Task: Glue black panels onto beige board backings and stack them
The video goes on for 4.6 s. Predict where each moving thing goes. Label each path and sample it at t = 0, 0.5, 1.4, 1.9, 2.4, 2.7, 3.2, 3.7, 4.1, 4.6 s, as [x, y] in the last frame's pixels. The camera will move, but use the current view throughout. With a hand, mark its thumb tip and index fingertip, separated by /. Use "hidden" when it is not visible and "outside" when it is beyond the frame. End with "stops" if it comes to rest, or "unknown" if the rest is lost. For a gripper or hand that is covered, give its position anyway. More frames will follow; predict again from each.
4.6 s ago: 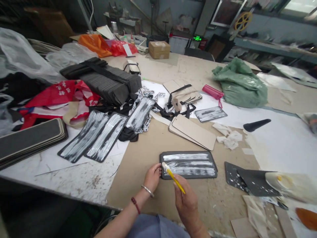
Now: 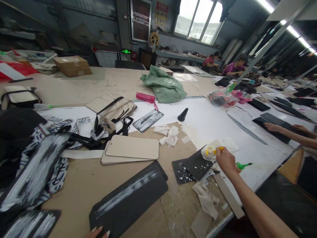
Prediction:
yellow-handled glue brush: [216, 151] [191, 165] [112, 210] [163, 175] [130, 225] [131, 222] [179, 188] [140, 216] outside outside
black rectangular panel: hidden [128, 201] [114, 217] [119, 210] [112, 218] [110, 219] [116, 215] [118, 214] [116, 213] [113, 217]

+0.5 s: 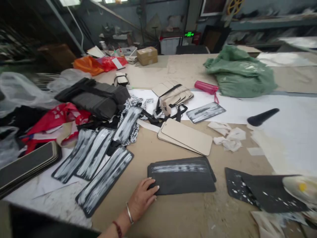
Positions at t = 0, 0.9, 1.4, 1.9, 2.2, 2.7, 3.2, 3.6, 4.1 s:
yellow-handled glue brush: [265, 187] [166, 174] [217, 175] [180, 195] [178, 193] [238, 201] [189, 195] [157, 192] [148, 189]
black rectangular panel: [181, 177] [170, 181] [173, 178] [170, 181] [169, 181] [172, 181] [173, 181] [172, 180] [169, 180]
left hand: [153, 194]/[158, 188] [150, 196]/[157, 189] [149, 194]/[157, 189] [144, 183]/[152, 179] [143, 187]/[153, 188] [142, 188]/[153, 189] [147, 182]/[149, 178] [148, 183]/[149, 179] [149, 185]/[149, 183]

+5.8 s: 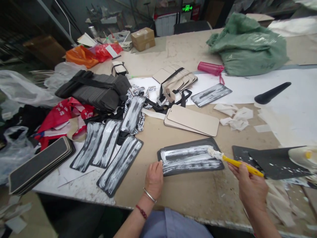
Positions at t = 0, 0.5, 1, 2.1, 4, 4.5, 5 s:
yellow-handled glue brush: [234, 163] [233, 162] [246, 175] [218, 163] hidden hidden [257, 170]
black rectangular panel: [191, 158] [189, 158] [187, 160] [188, 162] [251, 111] stops
left hand: [160, 169]/[163, 163] [162, 164]/[161, 162] [162, 165]/[161, 164] [166, 166]/[164, 163] [172, 110]/[173, 109] [163, 136]/[162, 142] [163, 173]/[166, 170]
right hand: [240, 164]/[235, 163] [242, 165]/[237, 163] [255, 177]/[248, 177] [225, 165]/[221, 163] unknown

